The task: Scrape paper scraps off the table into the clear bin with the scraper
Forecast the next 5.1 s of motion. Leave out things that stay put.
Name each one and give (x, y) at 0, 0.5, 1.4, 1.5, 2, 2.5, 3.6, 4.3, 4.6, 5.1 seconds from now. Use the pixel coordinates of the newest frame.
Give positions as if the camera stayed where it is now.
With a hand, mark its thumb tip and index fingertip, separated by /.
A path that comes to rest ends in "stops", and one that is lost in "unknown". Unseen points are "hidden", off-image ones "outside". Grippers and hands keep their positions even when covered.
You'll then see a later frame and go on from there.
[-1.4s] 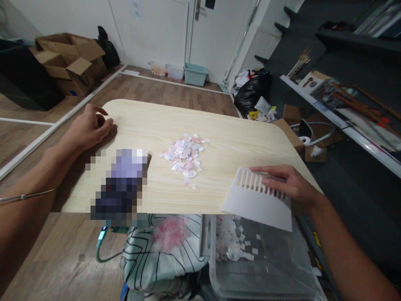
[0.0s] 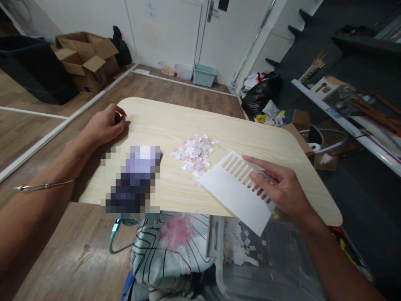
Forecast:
white slotted plastic scraper: (241, 191) (238, 191) (233, 221) (241, 221) (250, 192) (238, 215) (236, 197) (255, 202) (277, 201) (274, 199)
right hand: (246, 171)/(238, 157) (242, 173)/(233, 160) (240, 195)/(228, 181) (247, 195)/(236, 181) (252, 174)/(247, 160) (244, 190)/(235, 176) (242, 177)/(235, 163) (257, 181)/(249, 169) (275, 181)/(269, 167) (276, 178)/(268, 168)

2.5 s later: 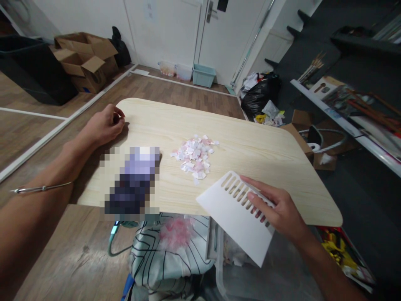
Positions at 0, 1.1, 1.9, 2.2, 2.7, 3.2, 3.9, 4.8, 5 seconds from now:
white slotted plastic scraper: (238, 216) (236, 198) (255, 203) (277, 202) (274, 199) (262, 192) (233, 186) (268, 194) (246, 173)
right hand: (244, 190)/(235, 177) (242, 177)/(234, 164) (256, 181)/(249, 170) (275, 181)/(268, 168) (275, 179)/(268, 168) (264, 174)/(252, 165) (232, 170)/(220, 160) (259, 174)/(251, 169) (247, 156)/(239, 148)

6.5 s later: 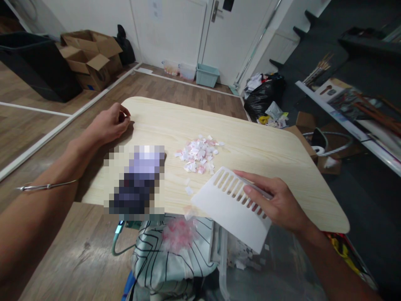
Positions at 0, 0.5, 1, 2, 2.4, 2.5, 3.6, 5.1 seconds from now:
white slotted plastic scraper: (234, 207) (230, 205) (232, 212) (254, 207) (300, 229) (291, 223) (310, 247) (250, 194)
right hand: (241, 187)/(228, 174) (239, 184)/(225, 171) (239, 187)/(223, 175) (259, 183)/(248, 172) (303, 199)/(289, 191) (294, 193)/(281, 184) (310, 214)/(294, 200) (254, 178)/(246, 169)

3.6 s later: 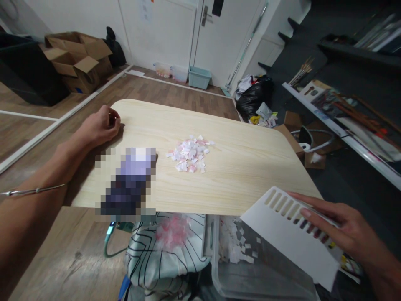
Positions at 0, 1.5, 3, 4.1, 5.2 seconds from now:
white slotted plastic scraper: (294, 234) (240, 189) (264, 191) (237, 194) (221, 210)
left hand: (121, 123)/(118, 117) (132, 112)/(135, 114) stops
right hand: (293, 204)/(280, 193) (243, 173)/(236, 166) (265, 171)/(261, 161) (243, 175)/(237, 165) (226, 187)/(216, 177)

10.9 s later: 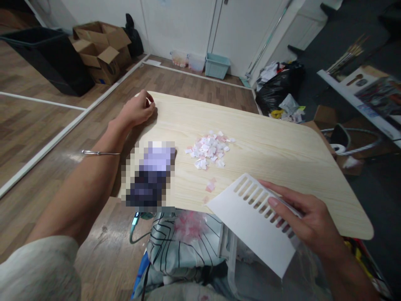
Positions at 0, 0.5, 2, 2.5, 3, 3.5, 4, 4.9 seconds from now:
white slotted plastic scraper: (257, 222) (259, 222) (270, 212) (285, 214) (292, 210) (293, 201) (294, 207) (265, 231)
right hand: (264, 193)/(253, 181) (264, 194)/(252, 182) (280, 189)/(268, 176) (290, 192)/(279, 177) (300, 190)/(289, 175) (303, 185)/(294, 175) (297, 185)/(290, 176) (276, 203)/(267, 191)

